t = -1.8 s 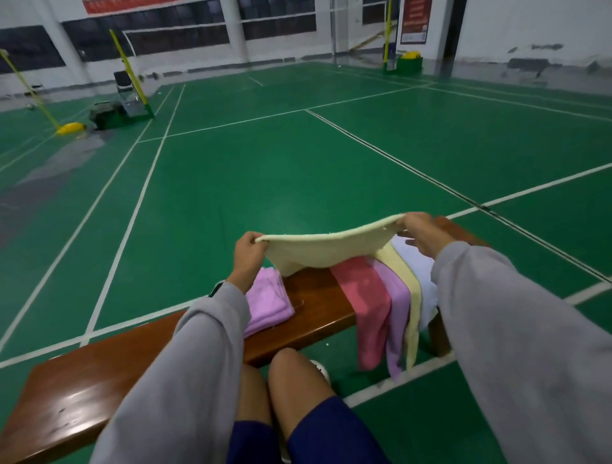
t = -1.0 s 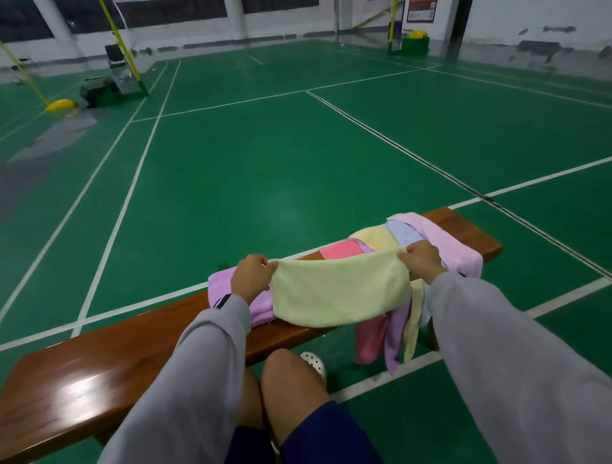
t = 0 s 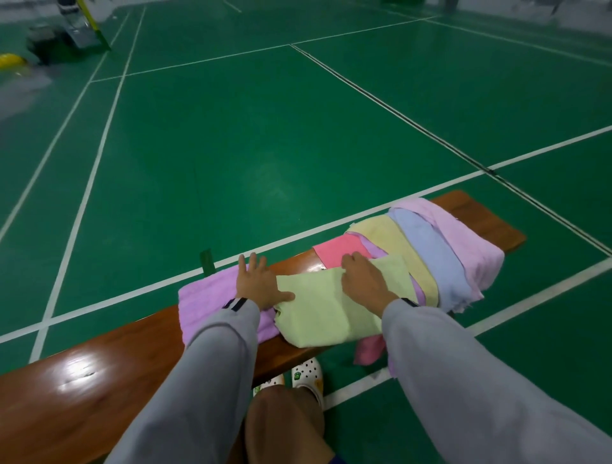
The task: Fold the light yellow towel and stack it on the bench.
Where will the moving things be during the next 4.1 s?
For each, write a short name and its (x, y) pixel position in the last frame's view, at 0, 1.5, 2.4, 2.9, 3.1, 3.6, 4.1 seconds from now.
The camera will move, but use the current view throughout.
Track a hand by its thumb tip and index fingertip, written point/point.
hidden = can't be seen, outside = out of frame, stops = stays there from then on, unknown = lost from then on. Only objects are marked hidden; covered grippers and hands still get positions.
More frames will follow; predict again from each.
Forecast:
light yellow towel: (339, 306) (356, 298) (360, 294) (361, 295) (365, 292) (364, 300) (386, 298)
left hand: (294, 294)/(269, 278) (288, 275)/(283, 291) (297, 288)/(284, 288) (293, 277)/(282, 274) (312, 266)/(302, 268) (353, 265)/(347, 262) (401, 259)/(382, 249)
right hand: (349, 274)/(346, 265) (292, 320)/(288, 282) (296, 323)/(294, 306) (314, 312)/(314, 290) (334, 314)/(327, 306) (374, 311)/(376, 313) (420, 307)/(423, 309)

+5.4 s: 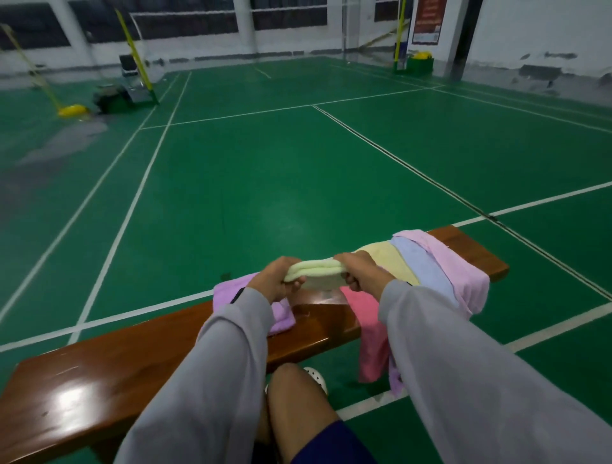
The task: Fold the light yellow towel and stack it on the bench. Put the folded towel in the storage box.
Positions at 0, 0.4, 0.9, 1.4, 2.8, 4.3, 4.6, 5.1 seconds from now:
light yellow towel: (317, 272) (245, 251) (250, 299) (250, 302) (193, 210) hidden hidden hidden
folded purple towel stack: (244, 302) (244, 302) (244, 302) (259, 335) (206, 239) outside hidden hidden
left hand: (298, 266)/(302, 269) (228, 263)/(229, 262) (235, 326)/(225, 325) (232, 294)/(229, 313) (173, 205)/(181, 213) unknown
right hand: (338, 262)/(340, 268) (269, 255)/(274, 261) (279, 308)/(282, 308) (258, 289)/(266, 289) (193, 196)/(203, 210) unknown

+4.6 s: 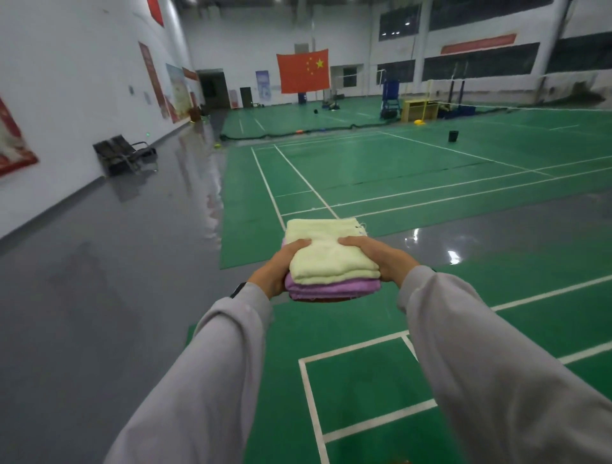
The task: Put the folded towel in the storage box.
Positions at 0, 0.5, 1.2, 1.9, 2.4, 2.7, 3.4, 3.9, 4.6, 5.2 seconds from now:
light yellow towel: (328, 251) (217, 202) (92, 206) outside outside outside outside outside outside outside
folded purple towel stack: (333, 288) (227, 233) (109, 234) outside outside outside outside outside outside outside
left hand: (312, 242)/(309, 244) (202, 197)/(207, 203) (77, 200)/(84, 208) outside outside outside outside outside outside outside
right hand: (336, 241)/(334, 252) (220, 195)/(224, 205) (100, 202)/(102, 208) outside outside outside outside outside outside outside

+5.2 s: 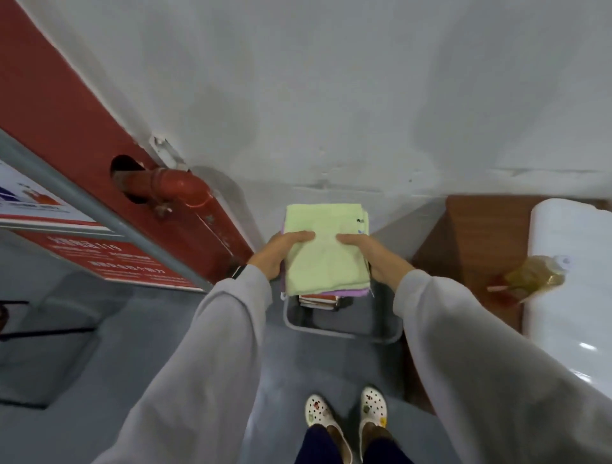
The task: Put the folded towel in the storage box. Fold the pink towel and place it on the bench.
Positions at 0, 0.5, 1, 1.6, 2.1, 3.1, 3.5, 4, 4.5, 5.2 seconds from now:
light yellow towel: (326, 249) (349, 287) (362, 301) (359, 295) (364, 296) (364, 294) (365, 295) (365, 295) (365, 295) hidden
folded purple towel stack: (342, 293) (357, 313) (369, 317) (364, 315) (365, 315) (365, 315) hidden hidden hidden hidden
left hand: (315, 239)/(314, 236) (345, 278)/(341, 277) (360, 289)/(355, 288) (357, 289)/(343, 282) (358, 290)/(347, 279) (363, 294)/(362, 283) (366, 285)/(368, 279) (380, 228)/(381, 233) outside unknown
right hand: (332, 240)/(336, 241) (356, 281)/(357, 280) (368, 292)/(372, 294) (362, 294)/(372, 281) (360, 294)/(363, 283) (364, 290)/(370, 280) (369, 289)/(370, 282) (386, 233)/(389, 228) outside unknown

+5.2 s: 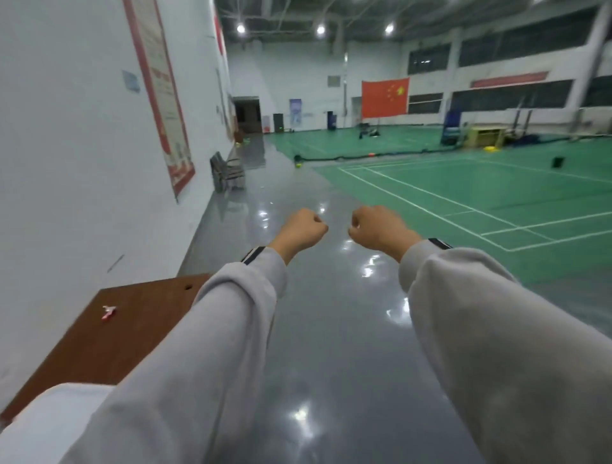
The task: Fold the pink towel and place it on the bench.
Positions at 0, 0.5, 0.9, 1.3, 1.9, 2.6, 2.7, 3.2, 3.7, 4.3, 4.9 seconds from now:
left hand: (321, 230)/(316, 238) outside outside outside outside unknown
right hand: (355, 229)/(357, 229) outside outside outside outside unknown

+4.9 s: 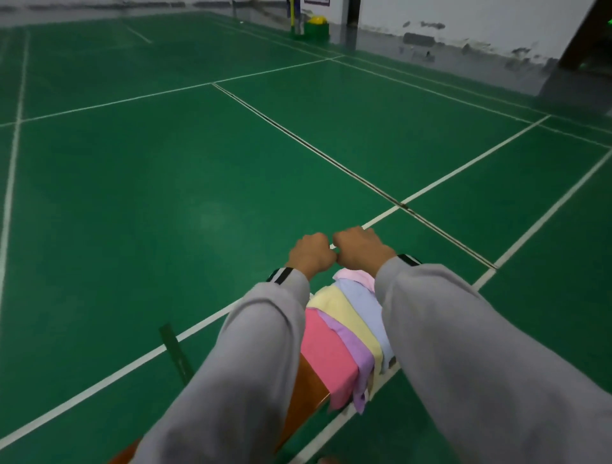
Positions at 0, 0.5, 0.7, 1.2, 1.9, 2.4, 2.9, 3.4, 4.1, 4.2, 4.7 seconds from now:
light pink towel: (356, 277) (356, 277) (356, 277) (356, 277) (356, 277) (374, 297) (349, 286) (287, 304) (257, 286) (249, 284) (245, 320)
left hand: (326, 255)/(324, 258) (320, 338)/(319, 341) (340, 371)/(342, 367) (377, 352)/(373, 348) (382, 317)/(374, 309) (369, 280)/(387, 302) (345, 288)/(352, 296) (315, 316)/(277, 292) (253, 333)/(266, 345) (240, 329)/(259, 336) (211, 359)/(222, 373)
right hand: (342, 254)/(341, 249) (338, 339)/(336, 329) (353, 376)/(347, 364) (384, 355)/(376, 338) (381, 318)/(381, 316) (376, 289)/(377, 281) (362, 276)/(354, 265) (303, 303)/(310, 295) (279, 306)/(268, 277) (300, 302)/(284, 272) (283, 302)/(272, 296)

